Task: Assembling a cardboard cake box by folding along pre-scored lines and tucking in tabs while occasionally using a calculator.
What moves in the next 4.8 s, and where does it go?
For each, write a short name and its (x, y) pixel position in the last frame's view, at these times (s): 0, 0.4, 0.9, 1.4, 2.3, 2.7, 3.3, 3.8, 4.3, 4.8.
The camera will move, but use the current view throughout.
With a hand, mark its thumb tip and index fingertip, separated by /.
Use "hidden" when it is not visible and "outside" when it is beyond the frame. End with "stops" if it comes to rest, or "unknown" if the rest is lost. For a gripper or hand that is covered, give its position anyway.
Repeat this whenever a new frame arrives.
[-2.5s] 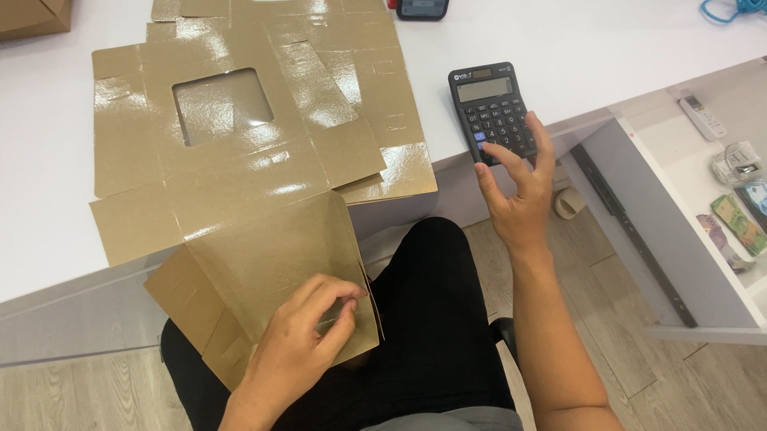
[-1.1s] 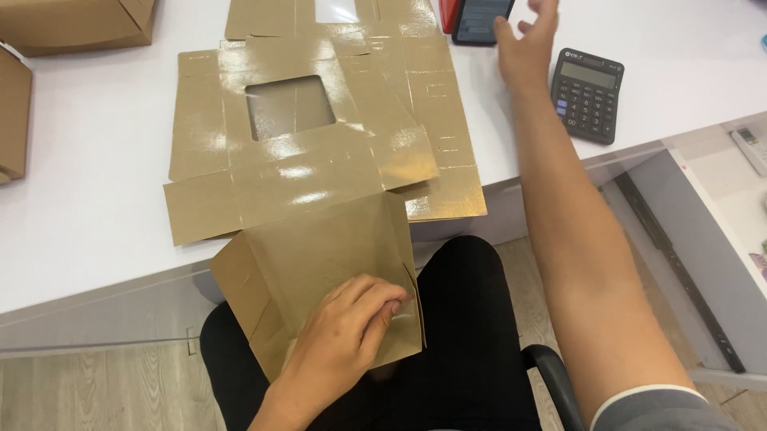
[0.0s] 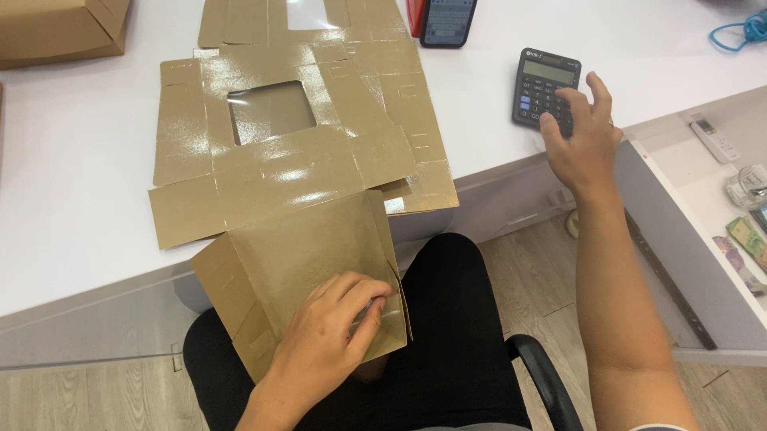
brown cardboard cake box with window lid: (294, 201) (295, 202) (299, 209) (304, 209) (309, 208) (311, 210) (313, 212) (313, 210) (295, 201) (305, 204)
black calculator: (546, 91) (546, 91) (546, 91) (546, 91) (546, 91) (546, 91) (543, 83) (560, 56) (543, 94) (543, 94)
left hand: (378, 304)/(392, 300) (378, 305)/(391, 301) (380, 309)/(393, 306) (387, 309)/(399, 306) (385, 311)/(400, 308) (386, 312)/(399, 310) (387, 314)/(400, 312) (387, 315)/(400, 313) (381, 290)/(391, 292) (370, 307)/(378, 290)
right hand: (547, 119)/(551, 101) (587, 124)/(572, 105) (568, 113)/(566, 101) (536, 130)/(529, 113) (558, 120)/(556, 99) (564, 126)/(560, 107) (507, 105)/(586, 41) (505, 93)/(604, 44) (510, 114)/(549, 75) (423, 263)/(425, 251)

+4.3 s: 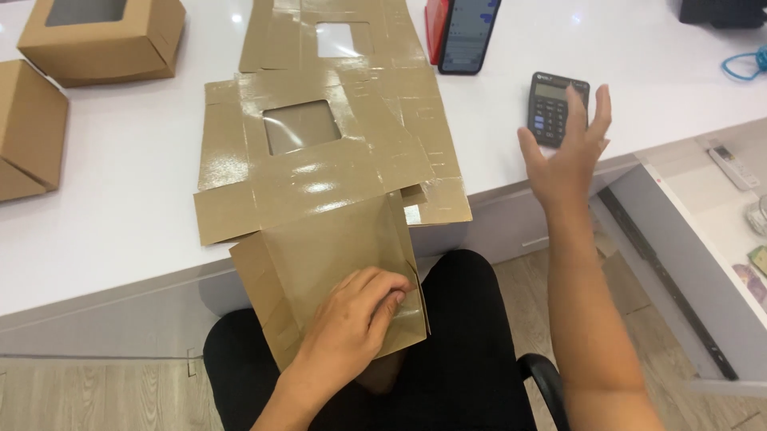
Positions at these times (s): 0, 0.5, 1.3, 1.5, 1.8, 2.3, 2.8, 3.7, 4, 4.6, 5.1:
brown cardboard cake box with window lid: (321, 208) (329, 212) (368, 195) (373, 201) (366, 216) (366, 236) (365, 258) (391, 256) (380, 244) (403, 262) (385, 243)
left hand: (396, 295)/(406, 298) (386, 309)/(394, 293) (327, 304)/(317, 283) (336, 308)/(318, 270) (338, 307)/(274, 238) (359, 325)/(246, 250) (339, 358)/(202, 294) (301, 331)/(340, 275) (345, 296)/(339, 283) (366, 337)/(324, 243) (317, 304)/(298, 249)
right hand: (523, 136)/(561, 101) (437, 273)/(439, 262) (400, 306)/(401, 293) (404, 320)/(391, 316) (493, 238)/(500, 196) (472, 242)/(496, 203) (490, 238)/(441, 218) (485, 270)/(444, 239) (446, 260)/(460, 241) (459, 249)/(449, 219) (451, 253)/(440, 235)

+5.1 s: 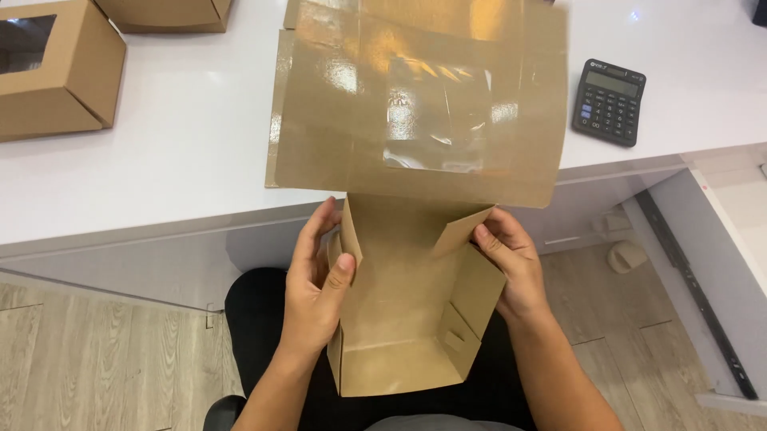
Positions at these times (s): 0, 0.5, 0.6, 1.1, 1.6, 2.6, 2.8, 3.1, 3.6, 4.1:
brown cardboard cake box with window lid: (417, 211) (422, 313) (433, 331) (319, 184) (350, 75) (360, 76) (355, 75) (356, 78) stops
left hand: (348, 257)/(332, 207) (343, 255)/(325, 236) (327, 243)/(312, 229) (246, 112)/(252, 121) (294, 38)/(299, 57) (304, 48)/(287, 69) (300, 43)/(274, 71) stops
right hand: (481, 230)/(471, 211) (450, 268)/(446, 248) (450, 274)/(443, 250) (550, 92)/(540, 64) (526, 11)/outside outside (549, 3)/outside (535, 12)/outside (527, 21)/outside (549, 12)/outside

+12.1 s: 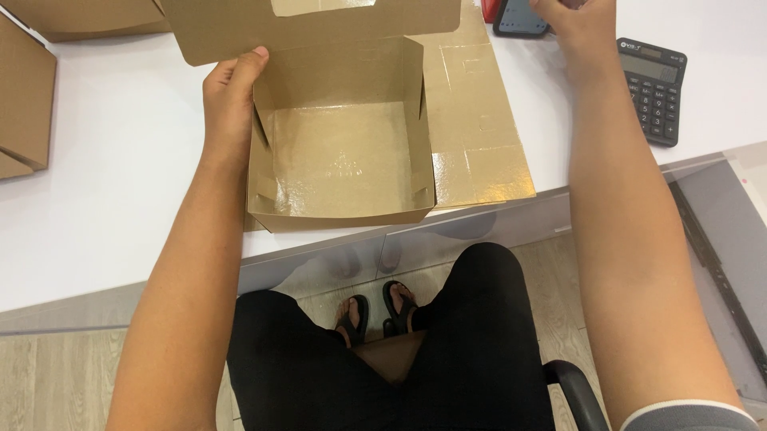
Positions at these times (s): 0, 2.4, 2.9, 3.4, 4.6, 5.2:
brown cardboard cake box with window lid: (336, 96) (336, 96) (337, 96) (335, 94) (380, 270) (397, 340)
left hand: (262, 50)/(235, 89) (263, 50)/(239, 89) (262, 50)/(238, 89) (263, 50)/(244, 86) (299, 300)/(305, 288) (344, 386)/(327, 336)

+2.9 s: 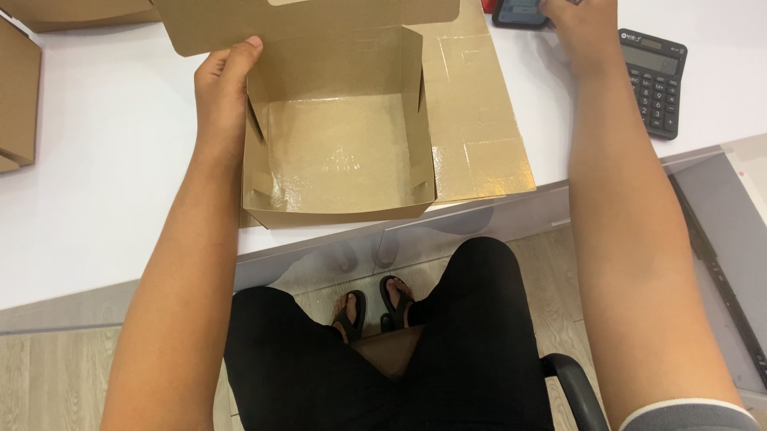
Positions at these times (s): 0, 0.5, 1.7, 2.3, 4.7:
brown cardboard cake box with window lid: (333, 89) (332, 86) (379, 266) (397, 336) (278, 340)
left hand: (256, 40)/(231, 80) (257, 40)/(237, 77) (297, 298)/(303, 285) (343, 384)/(325, 333) (275, 389)/(268, 386)

